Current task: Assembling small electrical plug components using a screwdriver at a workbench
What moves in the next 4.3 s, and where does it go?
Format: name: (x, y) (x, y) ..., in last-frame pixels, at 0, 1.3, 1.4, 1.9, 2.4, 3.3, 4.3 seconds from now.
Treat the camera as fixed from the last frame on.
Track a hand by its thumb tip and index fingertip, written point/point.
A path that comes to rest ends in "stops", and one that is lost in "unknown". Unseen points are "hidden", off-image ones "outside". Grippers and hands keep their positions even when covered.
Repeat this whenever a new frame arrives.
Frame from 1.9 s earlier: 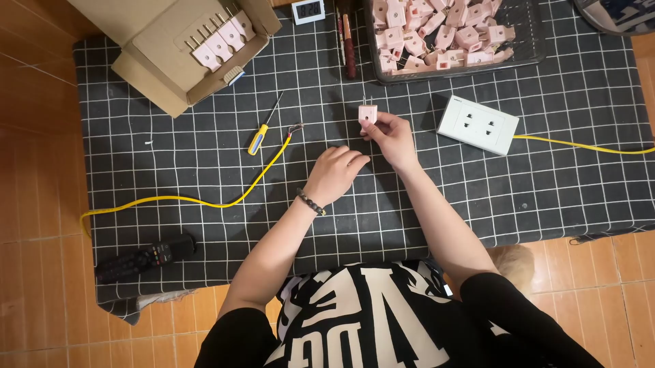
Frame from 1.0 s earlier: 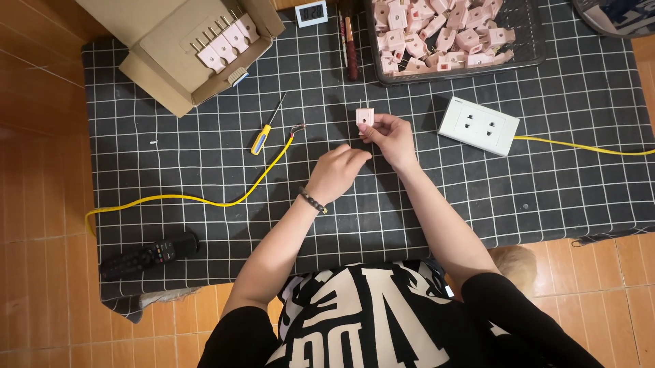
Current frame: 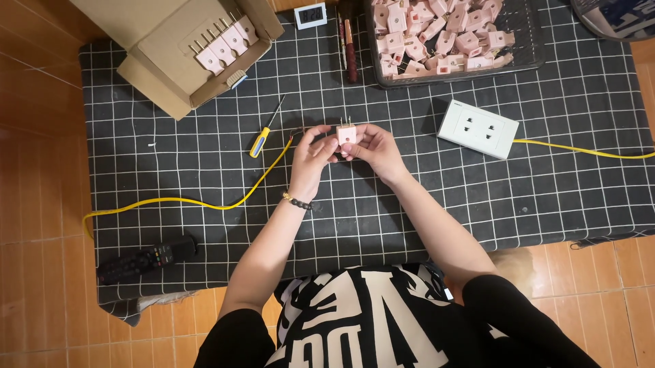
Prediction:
pink electrical plug: (346, 136) (365, 120) (366, 119) (364, 120) (363, 122) (340, 147) (341, 143)
left hand: (336, 140)/(329, 126) (343, 159)/(342, 151) (340, 158)/(337, 151) (334, 155)/(331, 151) (334, 147)/(332, 147) (337, 145)/(335, 145) (341, 147)/(339, 145)
right hand: (343, 147)/(345, 134) (360, 126)/(362, 122) (361, 126)/(363, 122) (357, 127)/(361, 123) (354, 129)/(361, 126) (332, 159)/(339, 151) (334, 155)/(341, 148)

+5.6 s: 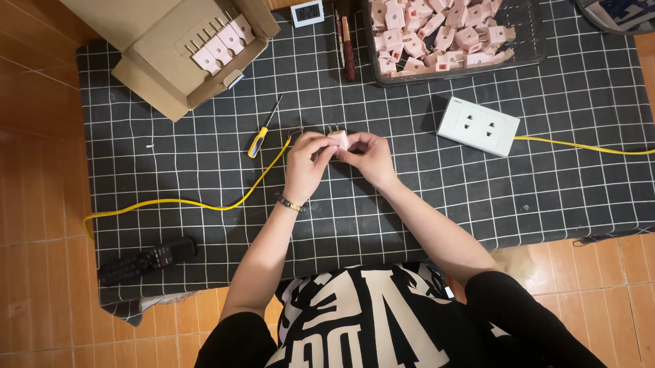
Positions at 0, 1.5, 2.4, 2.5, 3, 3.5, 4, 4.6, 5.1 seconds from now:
pink electrical plug: (339, 141) (337, 141) (369, 111) (369, 111) (367, 112) (364, 117) stops
yellow and blue screwdriver: (263, 132) (263, 132) (315, 136) (320, 141) (322, 143) (323, 145) (324, 141) stops
left hand: (333, 146)/(335, 144) (336, 147)/(331, 133) (319, 139)/(313, 131) (327, 144)/(323, 135) (327, 147)/(324, 138) (330, 148)/(321, 143) (325, 146)/(322, 135) (322, 144)/(322, 126) (320, 143)/(323, 125)
right hand: (332, 152)/(340, 143) (333, 154)/(338, 143) (363, 119)/(367, 112) (362, 119)/(366, 112) (358, 122)/(365, 115) (356, 127)/(368, 121) stops

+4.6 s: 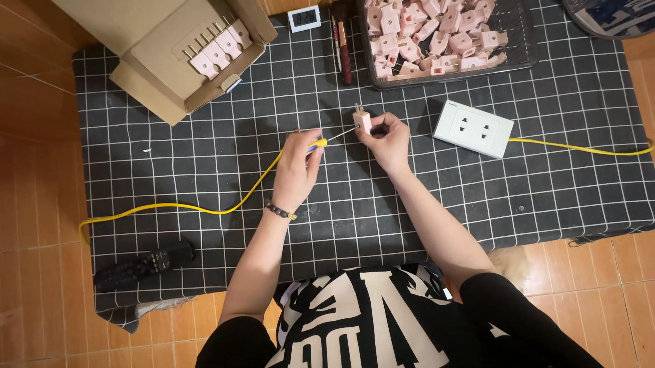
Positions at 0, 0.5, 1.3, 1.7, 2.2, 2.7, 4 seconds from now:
left hand: (321, 148)/(321, 130) (319, 146)/(322, 128) (313, 145)/(310, 126) (318, 147)/(318, 123) (315, 145)/(313, 123) (320, 149)/(325, 127) (321, 153)/(338, 139)

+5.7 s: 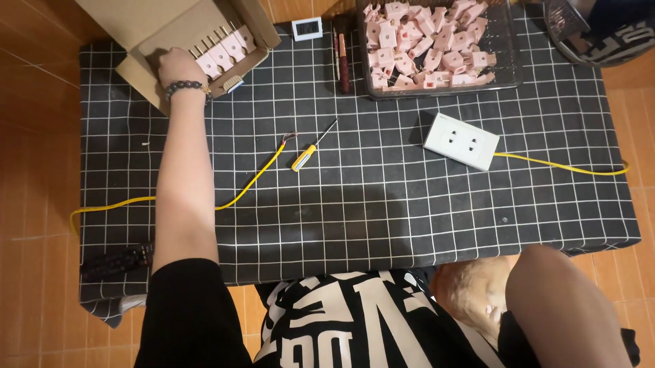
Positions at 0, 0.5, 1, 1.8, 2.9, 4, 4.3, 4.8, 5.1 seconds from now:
yellow and blue screwdriver: (311, 149) (311, 149) (316, 145) (316, 131) (317, 130) (317, 129) (315, 125) (317, 128) (313, 133)
pink electrical plug: hidden hidden hidden hidden hidden hidden (376, 141) (365, 125) (374, 122)
handful of pink plugs: hidden hidden hidden (462, 44) (379, 138) (398, 127) (410, 130) stops
left hand: (178, 65)/(186, 69) (203, 60)/(204, 70) (300, 162)/(310, 144) (318, 140)/(312, 127) (318, 139)/(311, 128) (318, 138)/(310, 129) (305, 133)/(308, 123) (320, 136)/(314, 124) (314, 141)/(313, 127)

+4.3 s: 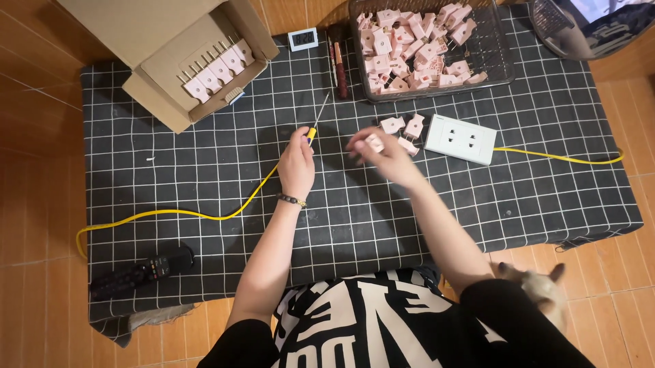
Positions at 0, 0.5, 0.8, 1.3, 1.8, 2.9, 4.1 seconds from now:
yellow and blue screwdriver: (312, 132) (315, 135) (311, 139) (326, 150) (321, 147) (326, 146) (318, 144)
pink electrical plug: (374, 143) (362, 128) (371, 125) (366, 123) (360, 121) stops
left hand: (304, 140)/(307, 129) (319, 141)/(312, 130) (313, 146)/(311, 133) (326, 155)/(329, 144) (322, 152)/(324, 141) (321, 154)/(328, 148) (313, 145)/(315, 138)
right hand: (356, 142)/(352, 137) (364, 119)/(348, 118) (383, 110)/(350, 111) (378, 112)/(350, 110) (358, 129)/(357, 116) (351, 129)/(358, 119) (352, 133)/(361, 123)

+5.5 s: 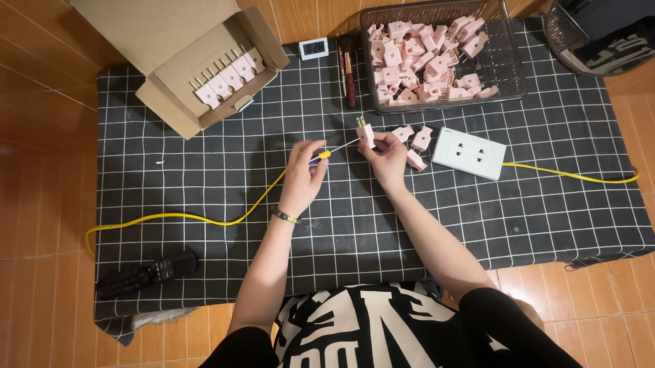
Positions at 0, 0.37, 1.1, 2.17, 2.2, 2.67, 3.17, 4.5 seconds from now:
yellow and blue screwdriver: (325, 154) (325, 155) (325, 154) (323, 155) (322, 156) (323, 158) (324, 156) (321, 167)
left hand: (323, 156)/(324, 144) (326, 159)/(324, 142) (322, 155)/(324, 147) (319, 153)/(320, 149) (321, 155)/(321, 147) (324, 163)/(327, 155) (321, 162)/(325, 153) (239, 334)/(243, 334)

